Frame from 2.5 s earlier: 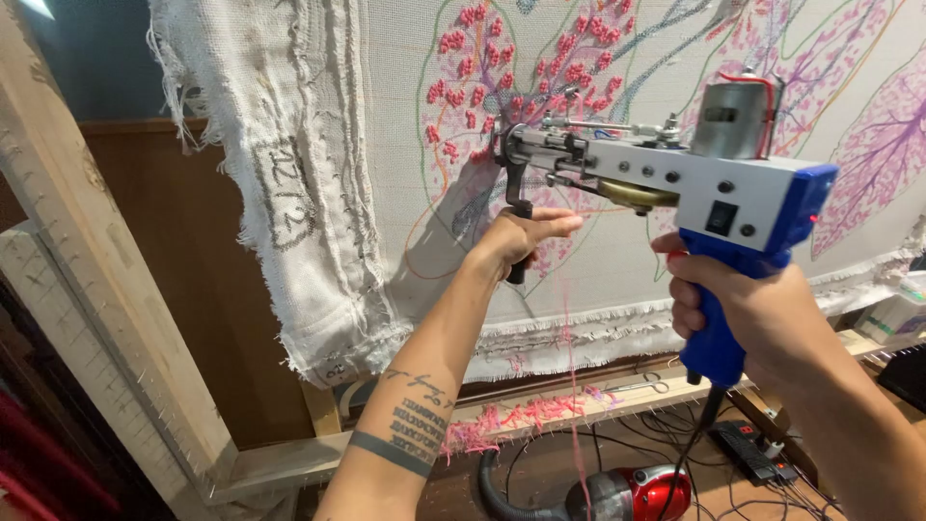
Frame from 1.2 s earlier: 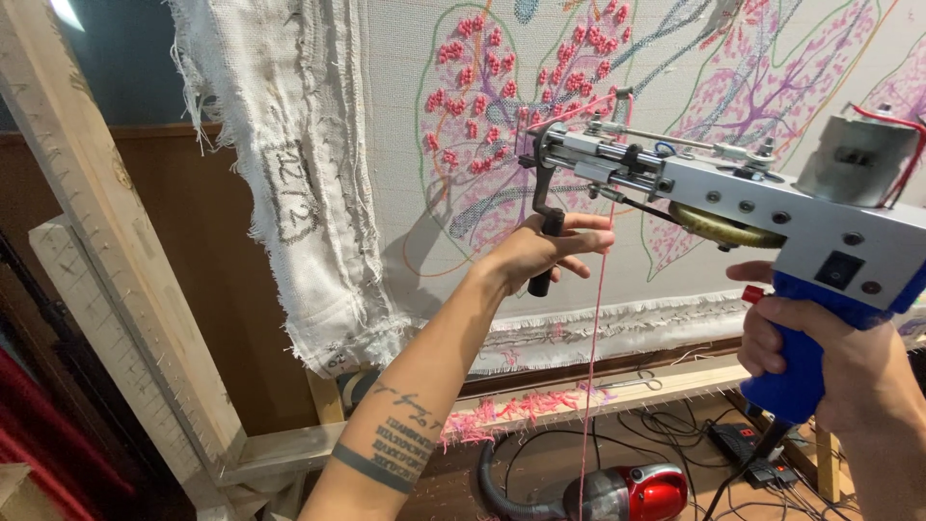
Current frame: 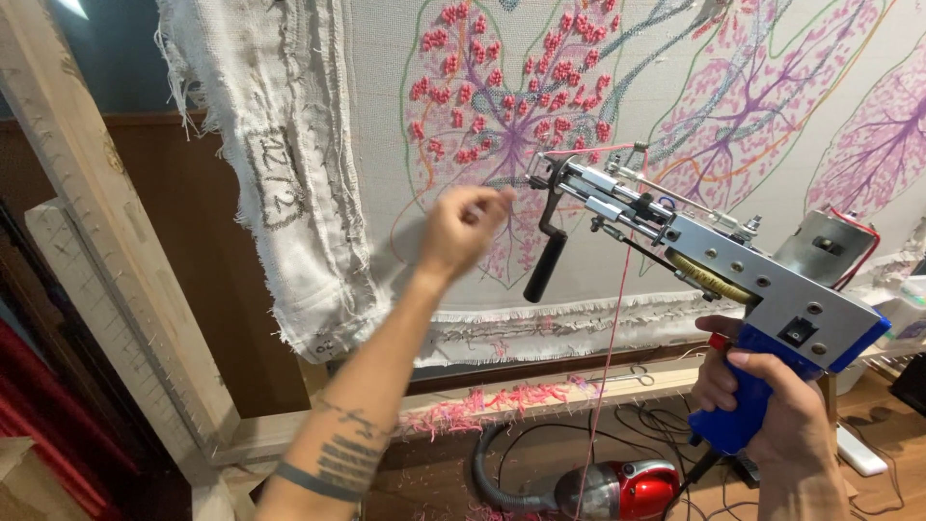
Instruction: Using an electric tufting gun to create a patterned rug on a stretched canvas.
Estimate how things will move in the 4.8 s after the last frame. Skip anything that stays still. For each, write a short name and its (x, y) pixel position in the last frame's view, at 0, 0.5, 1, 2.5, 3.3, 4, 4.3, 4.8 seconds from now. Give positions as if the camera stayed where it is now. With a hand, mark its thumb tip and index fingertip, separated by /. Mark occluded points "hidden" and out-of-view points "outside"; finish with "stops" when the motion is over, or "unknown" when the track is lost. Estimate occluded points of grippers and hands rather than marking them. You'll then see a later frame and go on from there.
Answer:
blue and silver electric tufting gun: (723, 269) (642, 283) (607, 271) (634, 284) (594, 243) (533, 221) (541, 221) (549, 221)
left hand: (507, 200)/(508, 219) (533, 306)/(541, 291) (500, 293)/(500, 273) (541, 311)/(537, 312) (482, 275)/(496, 270) (445, 272)/(451, 266) (447, 276)/(455, 266) (452, 266)/(458, 265)
right hand: (734, 356)/(698, 320) (685, 364)/(647, 340) (648, 343)/(610, 325) (676, 360)/(643, 342) (645, 260)/(643, 267) (471, 143)/(482, 134) (466, 135)/(468, 133) (514, 148)/(517, 146)

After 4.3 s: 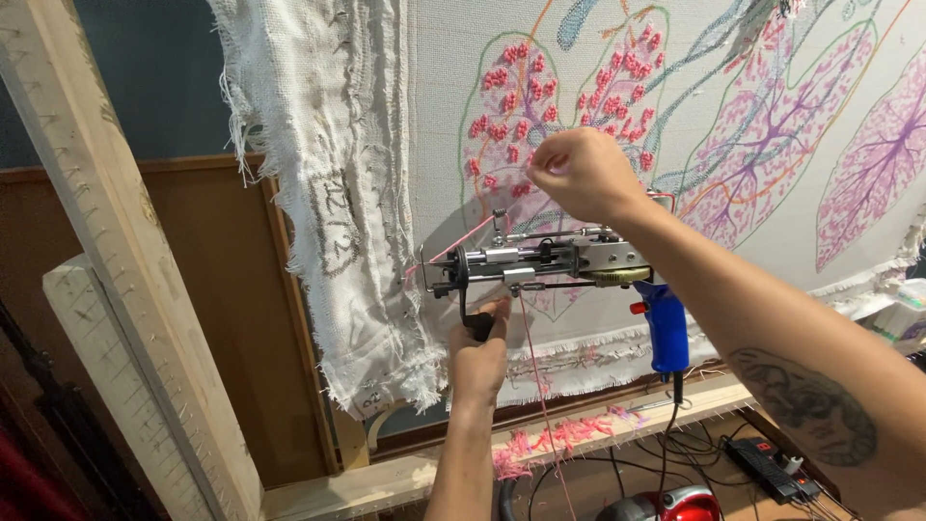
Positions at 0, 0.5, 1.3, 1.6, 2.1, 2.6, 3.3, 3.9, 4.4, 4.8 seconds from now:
blue and silver electric tufting gun: (608, 259) (620, 260) (604, 259) (615, 256) (606, 261) (606, 258) (614, 259) (634, 258) (702, 282) (759, 291)
left hand: (507, 318)/(512, 307) (517, 309)/(519, 306) (519, 311)/(517, 307) (514, 308)/(516, 306) (513, 309)/(515, 309) (511, 309)/(513, 309) (517, 312)/(517, 306) (522, 314)/(535, 313) (589, 335)/(590, 341) (654, 344)/(639, 325)
right hand: (532, 173)/(531, 170) (582, 186)/(580, 183) (532, 167)/(535, 171) (544, 187)/(553, 186) (535, 174)/(542, 171) (547, 178)/(554, 178) (545, 203)/(546, 199) (737, 160)/(687, 210) (765, 333)/(726, 352) (822, 347)/(783, 359)

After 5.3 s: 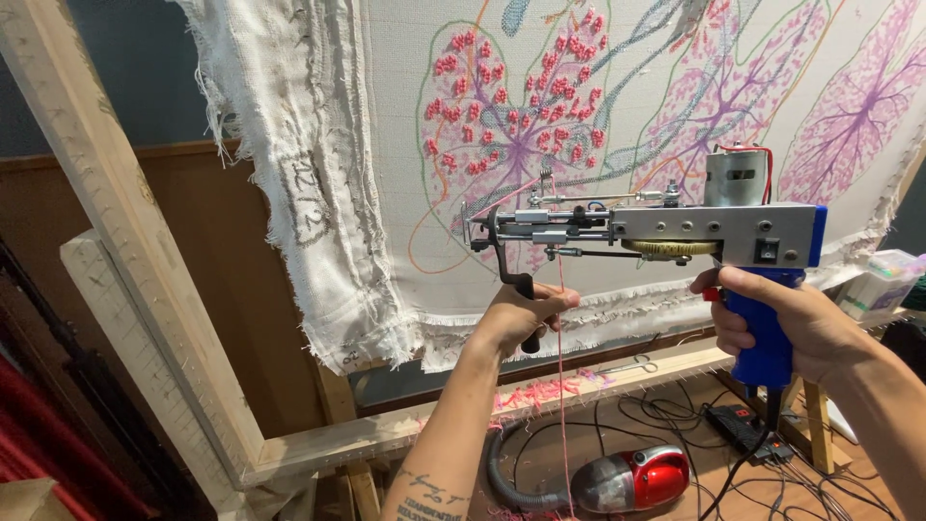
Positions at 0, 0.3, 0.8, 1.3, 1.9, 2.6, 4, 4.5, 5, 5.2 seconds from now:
blue and silver electric tufting gun: (677, 227) (676, 218) (639, 174) (635, 155) (652, 191) (651, 198) (578, 154) (604, 155) (659, 156) (666, 153)
left hand: (577, 303)/(575, 302) (578, 292)/(574, 290) (529, 227)/(529, 224) (517, 212)/(525, 208) (536, 233)/(545, 233) (535, 233)/(546, 229) (506, 203)/(519, 202) (514, 211)/(528, 190) (555, 223)/(561, 228) (554, 232)/(557, 243)
right hand: (727, 274)/(697, 291) (725, 271)/(697, 285) (654, 238)/(669, 244) (650, 222)/(667, 223) (677, 267)/(660, 250) (697, 300)/(665, 258) (600, 229)/(593, 221) (637, 244)/(617, 217) (717, 263)/(685, 226) (721, 258)/(687, 223)

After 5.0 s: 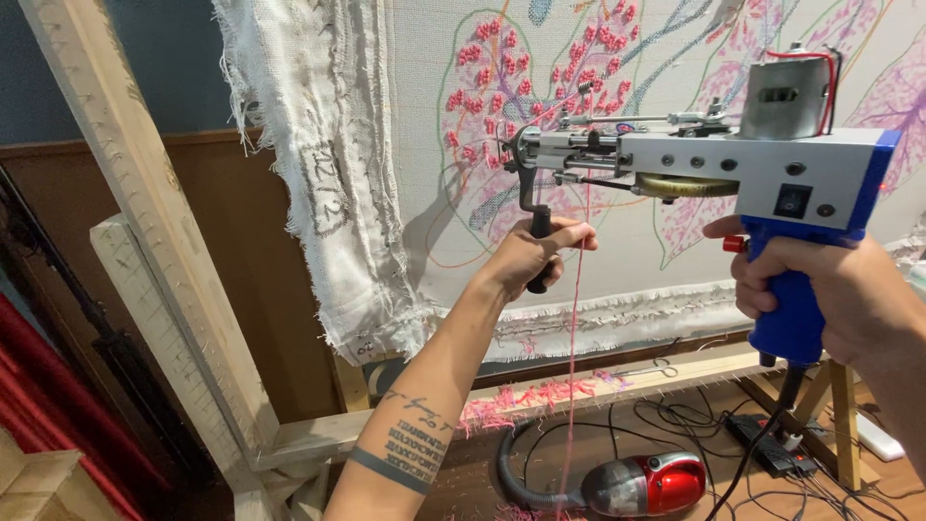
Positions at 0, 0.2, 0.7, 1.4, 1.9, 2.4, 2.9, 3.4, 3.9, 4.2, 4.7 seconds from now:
blue and silver electric tufting gun: (702, 162) (709, 159) (674, 169) (629, 167) (622, 169) (636, 159) (698, 160) (702, 160) (673, 162) (631, 160) (624, 167)
left hand: (585, 230)/(591, 235) (583, 239)/(586, 250) (574, 238)/(574, 243) (561, 215)/(558, 229) (552, 213)/(546, 226) (554, 207)/(552, 217) (589, 224)/(598, 223) (597, 242)/(597, 245) (589, 241)/(590, 242) (574, 219)/(570, 222) (565, 211)/(563, 222)
right hand: (763, 279)/(727, 238) (768, 274)/(730, 235) (730, 276)/(695, 244) (657, 268)/(640, 238) (638, 265)/(628, 240) (655, 258)/(632, 229) (746, 271)/(701, 239) (756, 276)/(718, 241) (722, 270)/(719, 244) (658, 258)/(643, 237) (648, 261)/(633, 239)

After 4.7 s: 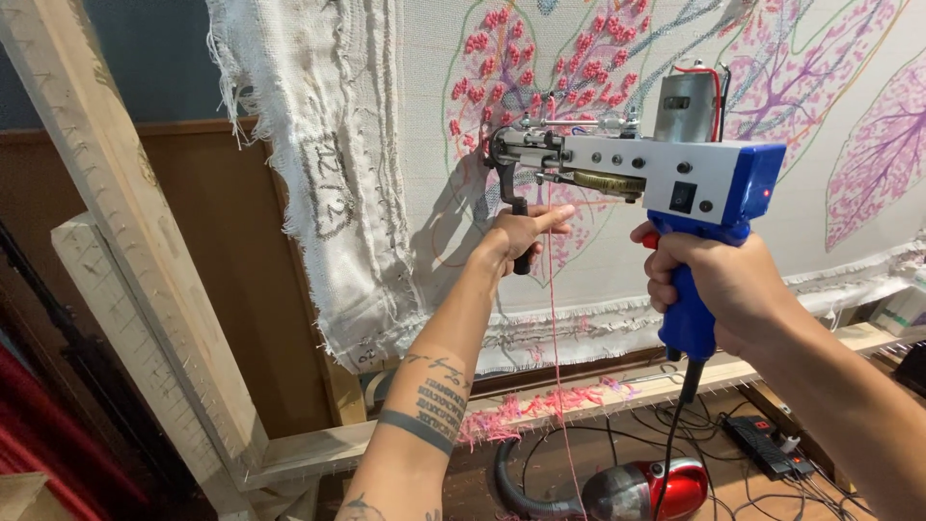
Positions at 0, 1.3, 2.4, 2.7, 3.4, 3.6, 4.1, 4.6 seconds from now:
blue and silver electric tufting gun: (634, 164) (714, 176) (753, 246) (746, 246) (745, 240) (752, 239) (758, 232) (764, 232)
left hand: (569, 209)/(565, 220) (599, 226)/(604, 229) (589, 193)/(570, 215) (535, 155)/(504, 152) (519, 159)/(519, 166) (522, 179)/(520, 186) (542, 175)/(519, 125) (506, 182)/(510, 160)
right hand: (663, 263)/(646, 240) (761, 282)/(709, 242) (771, 341)/(726, 291) (758, 334)/(715, 283) (755, 329)/(711, 278) (755, 328)/(713, 277) (762, 324)/(722, 283) (768, 323)/(727, 283)

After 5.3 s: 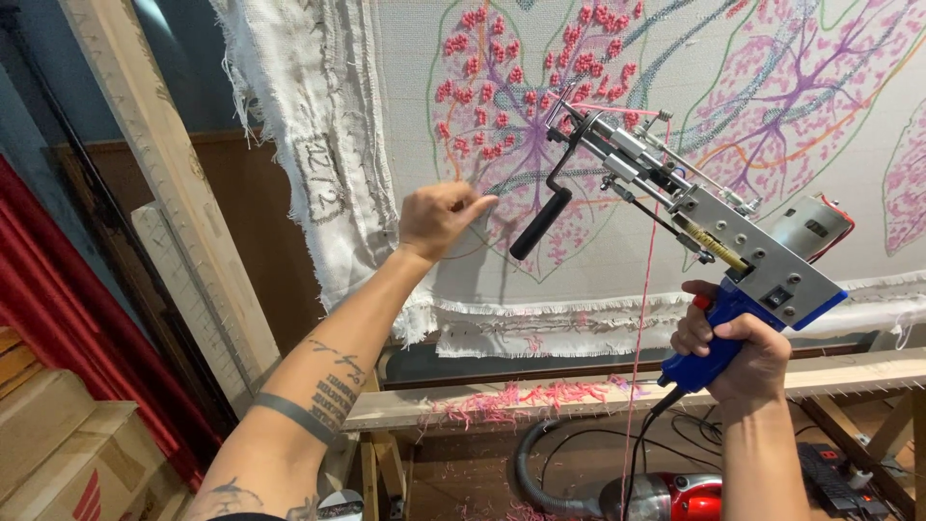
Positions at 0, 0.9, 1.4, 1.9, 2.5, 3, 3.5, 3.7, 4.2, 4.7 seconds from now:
blue and silver electric tufting gun: (721, 232) (693, 255) (709, 263) (685, 266) (696, 270) (697, 274) (693, 269) (689, 265) (682, 260) (648, 281)
left hand: (492, 198)/(473, 215) (576, 249)/(582, 252) (595, 283)/(610, 279) (562, 292)/(591, 273) (575, 313)/(583, 317) (570, 323)/(578, 327) (580, 303)/(599, 299) (578, 284)/(593, 291) (563, 282)/(580, 271) (549, 314)/(557, 298)
right hand: (723, 329)/(686, 286) (727, 345)/(679, 303) (755, 328)/(692, 287) (756, 318)/(695, 292) (760, 317)/(711, 280) (765, 325)/(710, 286) (763, 321)/(709, 277) (754, 311)/(687, 295) (747, 318)/(697, 298) (730, 327)/(704, 326)

